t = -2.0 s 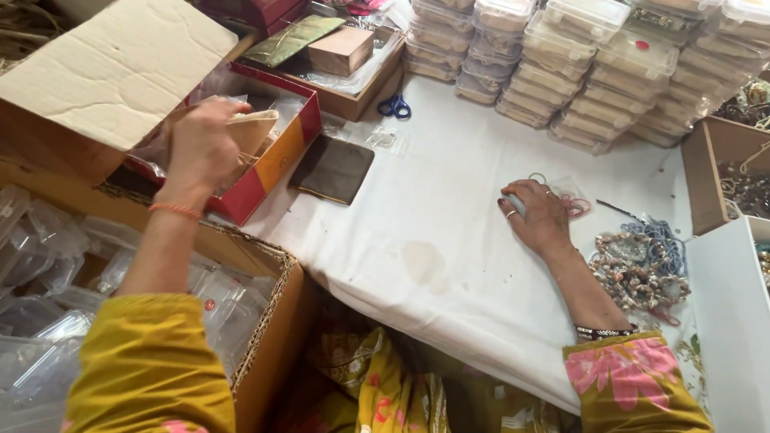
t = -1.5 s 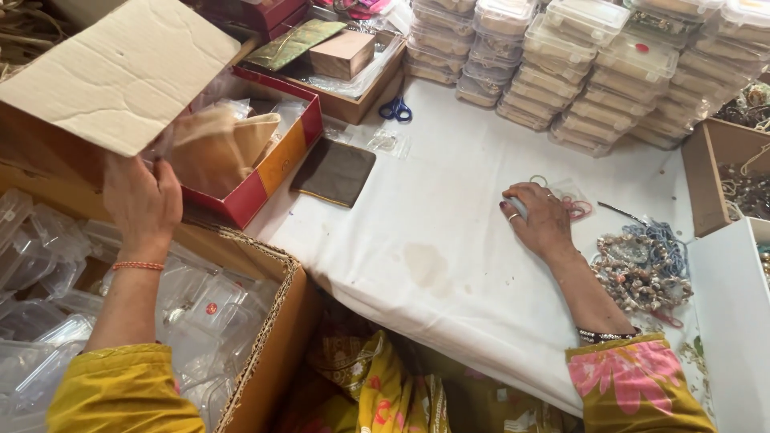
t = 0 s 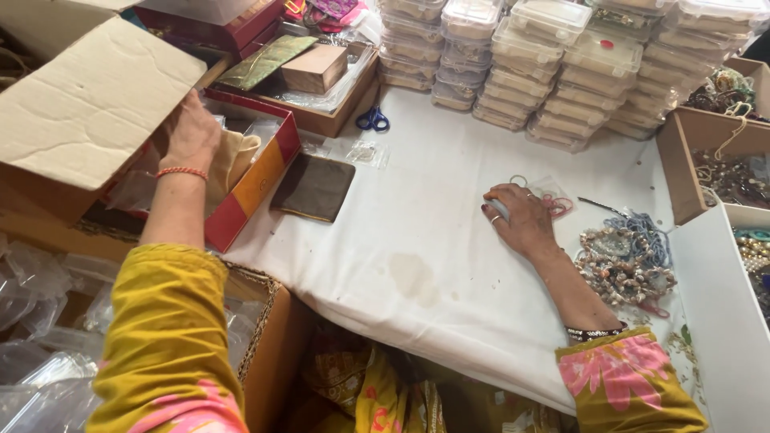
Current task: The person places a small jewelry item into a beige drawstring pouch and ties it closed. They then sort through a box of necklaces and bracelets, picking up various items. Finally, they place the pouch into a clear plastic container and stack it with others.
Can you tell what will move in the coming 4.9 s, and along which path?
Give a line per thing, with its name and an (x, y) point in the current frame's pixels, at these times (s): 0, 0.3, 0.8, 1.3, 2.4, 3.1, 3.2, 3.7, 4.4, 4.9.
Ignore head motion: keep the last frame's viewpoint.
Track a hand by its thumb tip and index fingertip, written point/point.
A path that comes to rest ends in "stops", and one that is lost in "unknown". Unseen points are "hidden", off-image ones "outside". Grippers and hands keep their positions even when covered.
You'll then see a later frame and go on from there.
bunch of small clear plastic bags: hidden hidden hidden (345, 96) (368, 168) stops
small bundle of clear plastic bags: hidden hidden hidden hidden hidden (306, 111) (339, 153) (330, 163) stops
left hand: (205, 107)/(188, 83) (252, 143)/(212, 110) (218, 114)/(220, 104) (340, 93)/(346, 97) (215, 151)/(189, 132) (312, 112)/(318, 94) (347, 151)/(346, 120) (269, 129)/(257, 105) (270, 127)/(264, 119) (270, 140)/(264, 138)

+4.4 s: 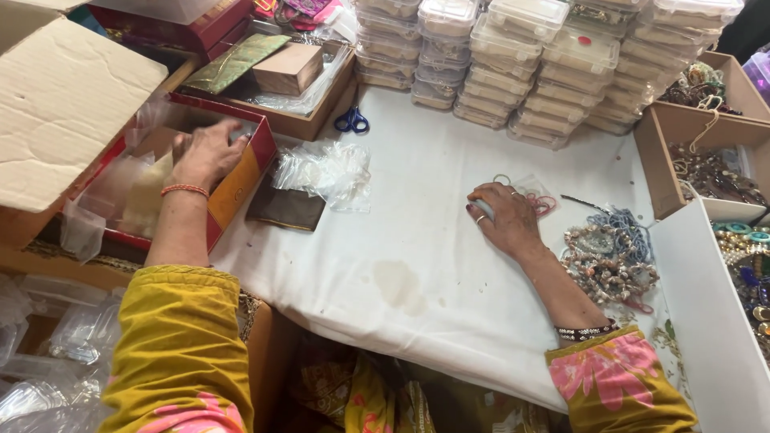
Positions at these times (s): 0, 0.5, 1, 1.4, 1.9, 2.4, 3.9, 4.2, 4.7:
beige cloth pouch: (147, 192) (147, 192) (147, 192) (147, 192) (147, 192) (185, 199) (166, 183) stops
crumpled clear plastic packet: hidden hidden (208, 75) (312, 162) (288, 168) stops
brown and white beaded necklace: (606, 265) (606, 265) (606, 265) (606, 265) (606, 265) (606, 265) (594, 268) (554, 209) (471, 179)
left hand: (241, 136)/(234, 127) (241, 148)/(235, 147) (204, 84)/(207, 80) (321, 171)/(315, 143) (239, 134)/(238, 111) (197, 185)/(188, 174) (469, 205)/(474, 192) (488, 209)/(494, 191) (465, 154)/(479, 162)
right hand: (470, 211)/(473, 202) (471, 212)/(474, 203) (472, 211)/(475, 202) (473, 213)/(476, 203) (473, 212)/(475, 204) (472, 213)/(474, 205) (599, 239)/(591, 224) (547, 193)/(545, 184) (464, 214)/(484, 171)

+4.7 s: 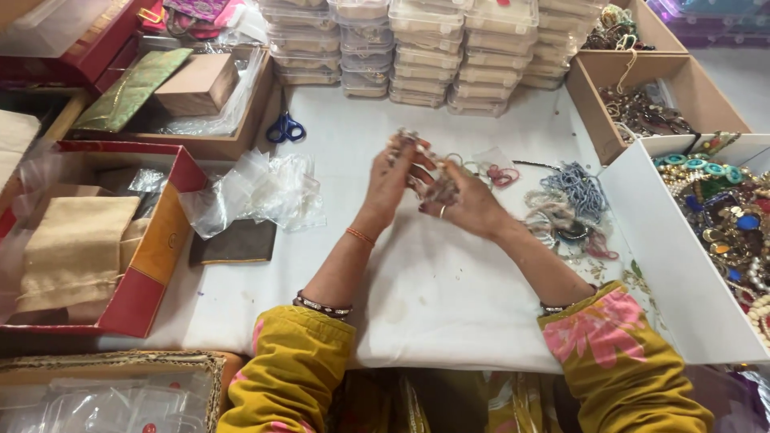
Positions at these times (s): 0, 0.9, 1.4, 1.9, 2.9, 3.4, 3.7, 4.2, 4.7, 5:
brown and white beaded necklace: (425, 171) (434, 207) (471, 145) (457, 199) (443, 182) (427, 186) (421, 177) (441, 207) (434, 211) (431, 213)
left hand: (412, 144)/(427, 149) (459, 205)/(463, 181) (432, 173)/(434, 177) (452, 188)/(468, 184) (461, 209)/(442, 152) (404, 158)/(446, 167) (395, 158)/(415, 149) (413, 163)/(413, 153) (173, 118)/(179, 112) (183, 136)/(177, 117)
right hand: (425, 204)/(434, 157) (458, 165)/(464, 156) (543, 117)/(542, 116) (446, 177)/(451, 168) (457, 165)/(445, 163) (433, 190)/(432, 169) (462, 163)/(440, 160) (436, 180)/(429, 176) (421, 191)/(414, 187) (417, 194)/(412, 191)

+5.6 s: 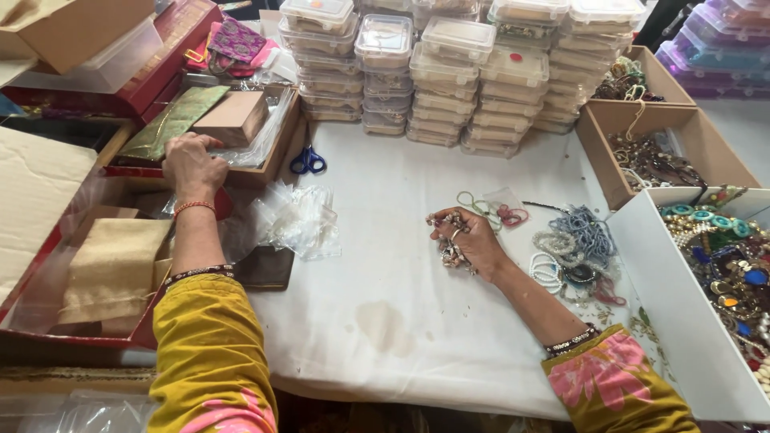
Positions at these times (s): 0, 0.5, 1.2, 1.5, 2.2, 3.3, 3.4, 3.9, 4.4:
brown and white beaded necklace: (454, 242) (452, 242) (472, 235) (483, 226) (488, 226) (489, 227) (490, 227) (482, 231) (482, 230)
flat clear plastic bag: hidden (222, 145) (380, 166) (424, 187) (403, 225) (417, 220) (423, 212) (439, 210) (446, 213)
left hand: (215, 155)/(221, 143) (209, 130)/(203, 131) (398, 161)/(398, 156) (458, 233)/(448, 232) (376, 199)/(392, 202) (437, 230)/(429, 229) (435, 213)/(429, 214) (439, 203)/(437, 201) (448, 220)/(443, 189)
right hand: (439, 223)/(433, 219) (438, 225)/(433, 221) (461, 215)/(456, 212) (481, 203)/(476, 203) (486, 199)/(481, 200) (486, 201)/(483, 202) (486, 200)/(482, 202) (474, 211)/(472, 207) (470, 216)/(469, 213)

